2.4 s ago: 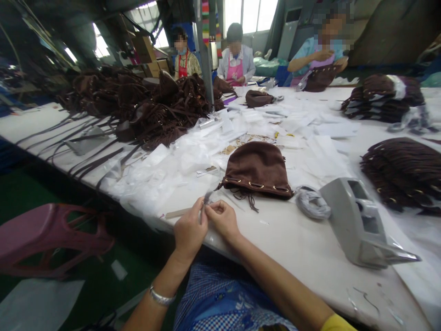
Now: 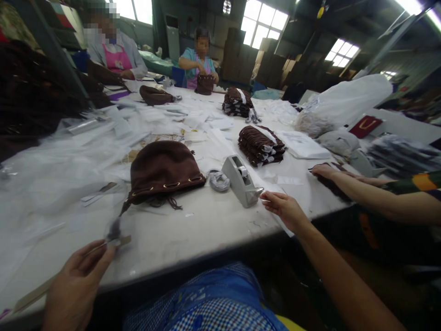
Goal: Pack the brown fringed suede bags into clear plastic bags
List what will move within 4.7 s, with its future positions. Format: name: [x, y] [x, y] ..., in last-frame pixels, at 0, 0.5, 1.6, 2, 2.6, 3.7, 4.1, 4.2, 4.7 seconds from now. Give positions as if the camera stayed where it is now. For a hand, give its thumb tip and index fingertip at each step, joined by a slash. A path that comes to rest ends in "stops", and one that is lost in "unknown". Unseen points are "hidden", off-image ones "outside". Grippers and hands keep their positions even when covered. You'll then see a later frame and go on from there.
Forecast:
brown fringed suede bag: [164, 171] [163, 170] [154, 173] [158, 172] [163, 172] stops
left hand: [117, 244]/[106, 242] [113, 246]/[104, 241] [107, 255]/[100, 247] [109, 257]/[105, 249] [114, 256]/[110, 248] [109, 256]/[104, 251] [109, 256]/[102, 250] [100, 257]/[94, 249] [99, 242]/[96, 231]
right hand: [265, 193]/[263, 196] [203, 222]/[203, 226] [121, 247]/[122, 247] [119, 250]/[125, 246] [122, 249]/[127, 241] [102, 258]/[123, 244] [108, 261]/[115, 248] [122, 252]/[118, 246] [184, 166]/[179, 157]

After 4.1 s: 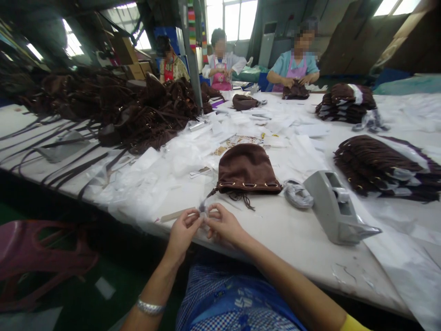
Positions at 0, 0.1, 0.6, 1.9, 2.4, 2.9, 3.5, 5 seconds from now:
brown fringed suede bag: [247, 169] [247, 169] [246, 169] [265, 134] hidden hidden [255, 226] [250, 226]
left hand: [203, 217]/[198, 211] [199, 215]/[194, 208] [201, 205]/[199, 197] [274, 262]/[300, 264] unknown
right hand: [204, 219]/[206, 213] [211, 219]/[209, 213] [264, 169]/[261, 159] [337, 90]/[319, 90] unknown

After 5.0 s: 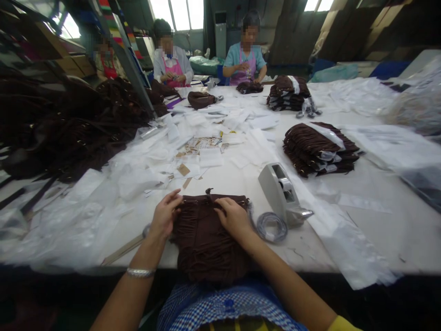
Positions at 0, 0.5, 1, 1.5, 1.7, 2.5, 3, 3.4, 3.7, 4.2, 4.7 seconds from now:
brown fringed suede bag: [210, 237] [213, 238] [211, 238] [214, 240] [214, 240] [214, 238] [216, 226] [212, 218] [214, 224] stops
left hand: [181, 196]/[178, 189] [209, 207]/[213, 193] [174, 196]/[167, 184] [212, 222]/[213, 216] [210, 221]/[213, 216] [216, 216]/[216, 203] [218, 217]/[216, 198] [213, 210]/[216, 200] [215, 213]/[219, 205] [230, 203]/[227, 207] [214, 233]/[222, 225]
right hand: [218, 210]/[215, 203] [221, 206]/[217, 204] [222, 208]/[216, 206] [223, 215]/[221, 217] [222, 214]/[219, 221] [238, 205]/[240, 211] [249, 199]/[248, 208] [251, 196]/[248, 194] [251, 201]/[248, 196] [250, 198]/[243, 197] [234, 210]/[221, 207]

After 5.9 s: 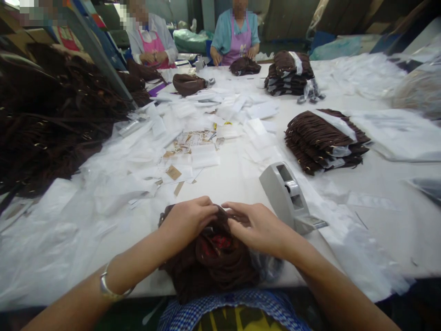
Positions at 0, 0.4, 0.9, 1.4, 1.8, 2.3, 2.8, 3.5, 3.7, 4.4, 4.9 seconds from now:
brown fringed suede bag: [208, 253] [208, 250] [214, 248] [214, 246] [213, 251] [212, 260] [212, 251] [212, 260] [210, 259] [216, 273] [217, 273]
small translucent plastic sheet: hidden hidden hidden hidden hidden hidden hidden [206, 142] [242, 185] [224, 257] [218, 261]
left hand: [213, 215]/[218, 214] [209, 209]/[212, 211] [200, 216]/[196, 216] [194, 208]/[198, 194] [214, 228]/[219, 223] [218, 233]/[221, 233] [216, 232]/[220, 231] [216, 233]/[219, 230] [215, 236]/[217, 231] [214, 233]/[216, 238] [225, 262]/[222, 254]
right hand: [232, 221]/[217, 212] [241, 224]/[221, 215] [232, 207]/[226, 198] [229, 196]/[230, 194] [225, 215]/[220, 225] [215, 238]/[222, 245] [202, 166]/[202, 162] [211, 142]/[211, 142] [228, 181]/[231, 168] [229, 261]/[225, 258] [224, 254]/[219, 253]

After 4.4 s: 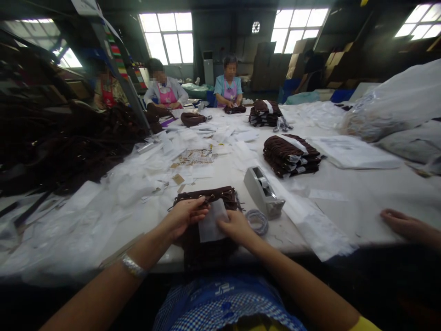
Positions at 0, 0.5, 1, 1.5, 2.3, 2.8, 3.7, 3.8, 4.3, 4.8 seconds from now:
small translucent plastic sheet: [213, 222] [209, 220] [209, 223] [202, 221] [204, 217] [202, 219] [202, 226] stops
left hand: [206, 199]/[208, 204] [213, 218]/[212, 220] [206, 212]/[208, 214] [205, 215]/[203, 213] [199, 222]/[203, 214] [198, 222]/[200, 215] [207, 222]/[204, 222] stops
right hand: [216, 223]/[214, 224] [212, 210]/[209, 217] [210, 211]/[207, 216] [209, 214]/[207, 216] [203, 217]/[207, 222] [205, 214]/[204, 220] [276, 191]/[273, 196] [277, 191]/[274, 195] [281, 207]/[280, 210] [227, 218]/[227, 223]

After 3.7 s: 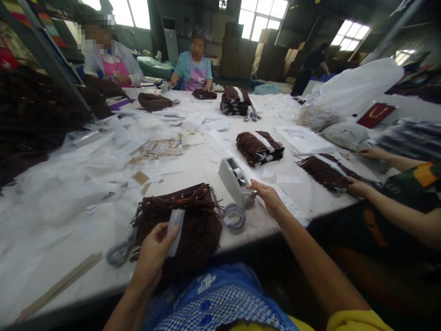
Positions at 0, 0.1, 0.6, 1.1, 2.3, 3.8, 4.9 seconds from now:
left hand: [180, 226]/[177, 225] [180, 226]/[177, 226] [180, 227]/[177, 225] [179, 227]/[177, 225] [177, 227]/[178, 229] [178, 229]/[177, 224] [174, 233]/[175, 221]
right hand: [252, 182]/[248, 187] [252, 182]/[249, 186] [256, 198]/[255, 199] [203, 220]/[203, 224] [179, 222]/[179, 230] [230, 211]/[230, 215] [189, 219]/[193, 223]

